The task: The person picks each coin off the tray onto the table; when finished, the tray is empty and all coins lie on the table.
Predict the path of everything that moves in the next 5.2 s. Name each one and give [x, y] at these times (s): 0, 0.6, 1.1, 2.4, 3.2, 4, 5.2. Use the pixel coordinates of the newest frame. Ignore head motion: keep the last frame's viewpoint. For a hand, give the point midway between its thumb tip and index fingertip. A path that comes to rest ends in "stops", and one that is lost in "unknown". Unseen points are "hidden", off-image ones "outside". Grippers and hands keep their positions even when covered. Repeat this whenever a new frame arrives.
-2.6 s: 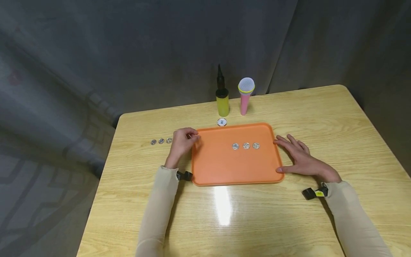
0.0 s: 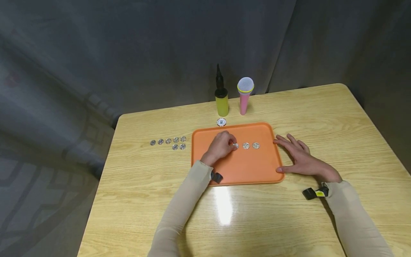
silver coin: [236, 146] [235, 146] [234, 146] [218, 141] [197, 141] [177, 143] [167, 148]
left hand: [240, 146] [239, 147] [238, 146] [219, 139] [197, 140] [176, 142] [167, 147]

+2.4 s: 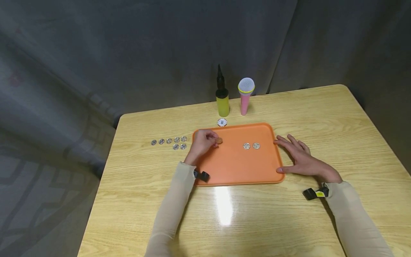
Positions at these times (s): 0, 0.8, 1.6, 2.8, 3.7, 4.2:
silver coin: [219, 141] [198, 141] [178, 143] [168, 147] stops
left hand: [220, 139] [198, 140] [177, 142] [168, 147] [166, 144] [175, 142]

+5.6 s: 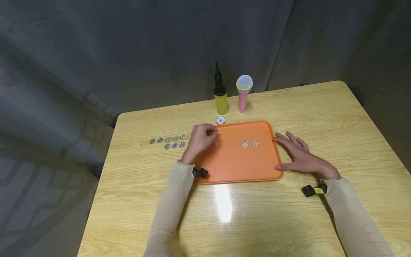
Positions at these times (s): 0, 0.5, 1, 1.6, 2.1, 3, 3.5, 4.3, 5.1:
silver coin: [245, 143] [245, 143] [245, 143] [245, 143] [246, 144] [245, 142] [244, 143] [233, 141] [217, 139]
left hand: [221, 134] [237, 133] [247, 136] [248, 141] [250, 144] [248, 142] [244, 142] [234, 139] [217, 138]

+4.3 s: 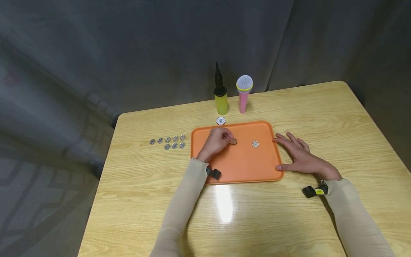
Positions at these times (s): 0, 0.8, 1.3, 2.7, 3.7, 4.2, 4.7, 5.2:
silver coin: [233, 141] [217, 140] [203, 140] [165, 145] [159, 148] stops
left hand: [234, 139] [217, 138] [201, 139] [162, 145] [156, 149] [158, 148] [159, 148] [156, 145]

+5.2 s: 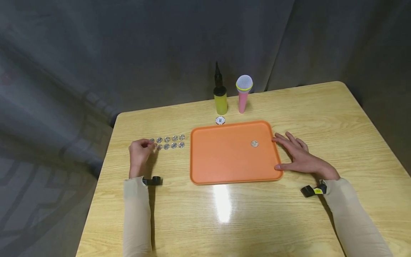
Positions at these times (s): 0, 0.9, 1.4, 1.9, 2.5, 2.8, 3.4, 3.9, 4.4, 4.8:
silver coin: [254, 143] [254, 143] [254, 143] [254, 143] [254, 143] [254, 143] [255, 144] [254, 143] [252, 143] [244, 141]
left hand: [155, 144] [200, 131] [220, 132] [240, 135] [251, 142] [257, 143] [260, 144] [257, 143] [253, 141] [246, 139]

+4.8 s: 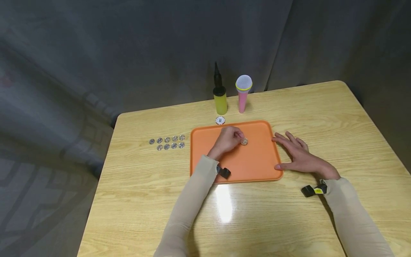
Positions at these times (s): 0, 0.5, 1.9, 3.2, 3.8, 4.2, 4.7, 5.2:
silver coin: [244, 141] [232, 139] [194, 139] [153, 147] stops
left hand: [246, 139] [233, 137] [192, 138] [149, 147] stops

